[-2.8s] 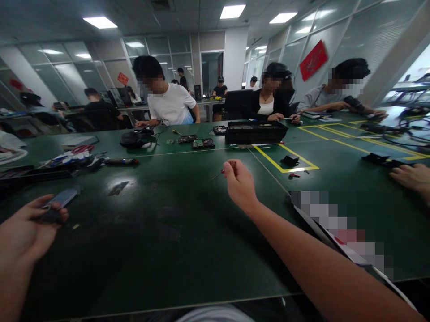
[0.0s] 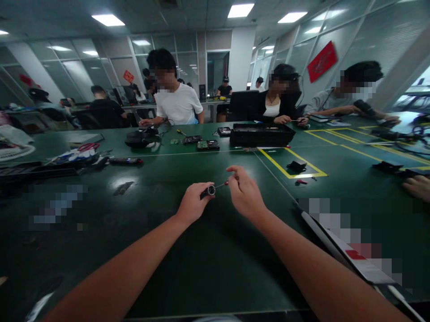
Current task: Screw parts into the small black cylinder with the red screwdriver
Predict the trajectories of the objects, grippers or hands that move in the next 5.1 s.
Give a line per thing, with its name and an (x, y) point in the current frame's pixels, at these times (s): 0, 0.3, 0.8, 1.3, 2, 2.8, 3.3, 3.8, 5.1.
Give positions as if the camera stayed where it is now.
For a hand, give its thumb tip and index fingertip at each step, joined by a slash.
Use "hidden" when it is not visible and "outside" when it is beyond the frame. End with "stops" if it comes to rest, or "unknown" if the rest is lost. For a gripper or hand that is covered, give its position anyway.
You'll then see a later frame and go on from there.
right hand: (231, 175)/(225, 170) (231, 173)/(225, 171) (229, 176)/(227, 173) (233, 175)/(230, 172) (231, 173)/(226, 179) (226, 176)/(222, 180) (226, 178)/(222, 178) stops

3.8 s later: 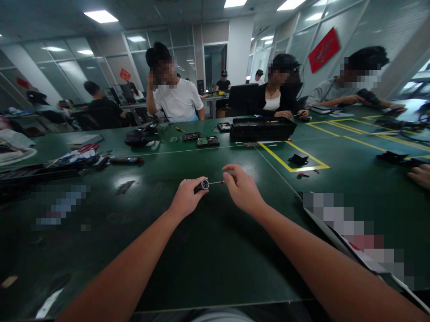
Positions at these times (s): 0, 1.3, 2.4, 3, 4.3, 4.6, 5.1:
right hand: (224, 174)/(222, 172) (227, 172)/(224, 172) (233, 166)/(230, 171) (229, 167)/(228, 173) (225, 172)/(224, 181) (220, 171)/(230, 189) (226, 176)/(223, 173)

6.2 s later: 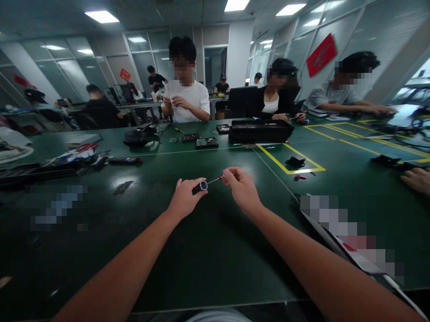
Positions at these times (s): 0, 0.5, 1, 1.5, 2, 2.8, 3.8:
small black cylinder with silver rim: (200, 187) (205, 187) (205, 189) (207, 189) (207, 190) (207, 189) (212, 191)
red screwdriver: (222, 178) (229, 176) (226, 177) (227, 178) (228, 178) (228, 178) (232, 174)
left hand: (205, 190)/(207, 179) (208, 191)/(210, 179) (208, 193)/(211, 182) (209, 194)/(212, 183) (210, 194)/(212, 183) (210, 195)/(212, 182) (222, 195)/(218, 192)
right hand: (226, 170)/(225, 173) (236, 165)/(231, 171) (230, 168)/(227, 174) (231, 169)/(227, 175) (230, 169)/(228, 175) (230, 169)/(228, 174) (235, 165)/(232, 169)

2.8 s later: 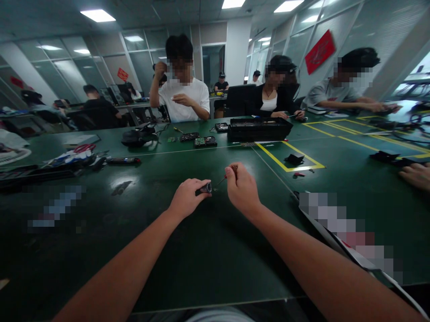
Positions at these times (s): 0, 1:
left hand: (208, 194)/(211, 182) (220, 194)/(216, 191)

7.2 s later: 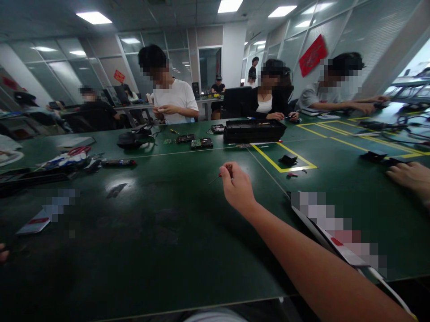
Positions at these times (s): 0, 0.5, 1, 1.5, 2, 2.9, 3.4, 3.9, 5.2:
small black cylinder with silver rim: hidden (55, 217) (196, 187) stops
red screwdriver: (220, 175) (221, 174) (223, 173) (217, 180) (215, 179) (214, 182) (216, 182) (215, 184) (213, 180)
right hand: (222, 168)/(220, 172) (219, 168)/(217, 169) (218, 171)/(217, 170) (219, 173)/(218, 173) (215, 173)/(216, 175) (211, 175)/(217, 185) (218, 169)/(214, 180) (217, 174)/(211, 174) (214, 176)/(215, 174)

